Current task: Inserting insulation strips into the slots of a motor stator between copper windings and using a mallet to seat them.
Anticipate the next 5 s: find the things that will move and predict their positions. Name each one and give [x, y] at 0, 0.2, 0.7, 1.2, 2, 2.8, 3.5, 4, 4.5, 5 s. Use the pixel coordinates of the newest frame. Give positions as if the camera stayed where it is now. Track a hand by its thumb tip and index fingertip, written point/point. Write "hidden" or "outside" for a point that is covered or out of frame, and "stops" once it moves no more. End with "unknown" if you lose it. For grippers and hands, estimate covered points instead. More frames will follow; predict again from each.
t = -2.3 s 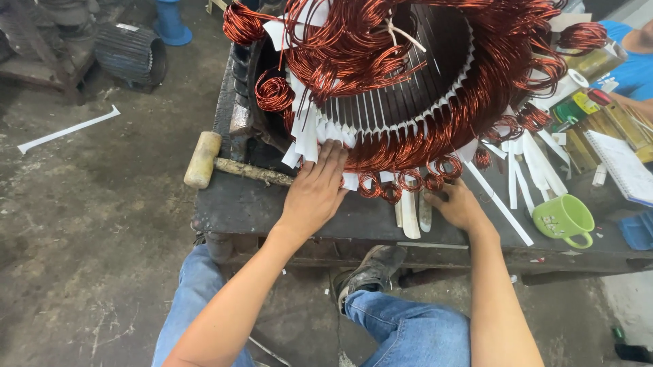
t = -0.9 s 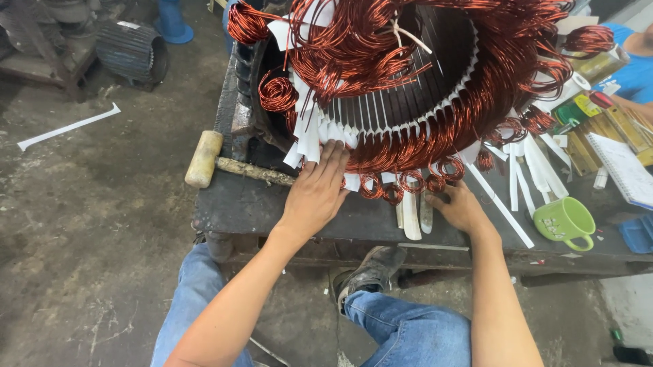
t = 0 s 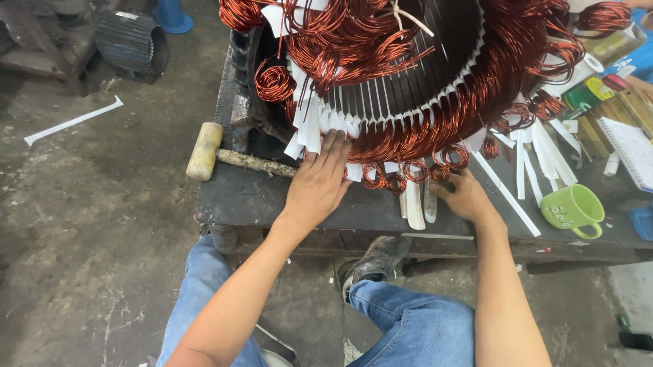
right hand: [437, 190]/[442, 181] [437, 190]/[442, 181] [437, 191]/[442, 181] [435, 190]/[441, 181] [436, 189]/[440, 180] [432, 187]/[437, 177] [428, 185]/[432, 174] stops

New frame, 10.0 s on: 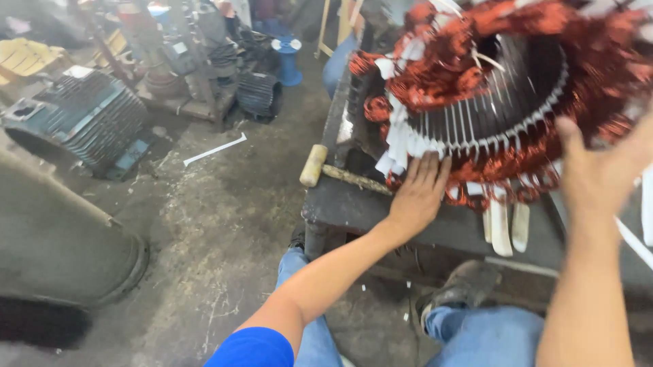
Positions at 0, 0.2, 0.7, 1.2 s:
right hand: [559, 118]/outside [593, 129]/[618, 114] [562, 131]/[645, 96] [565, 134]/[649, 101]

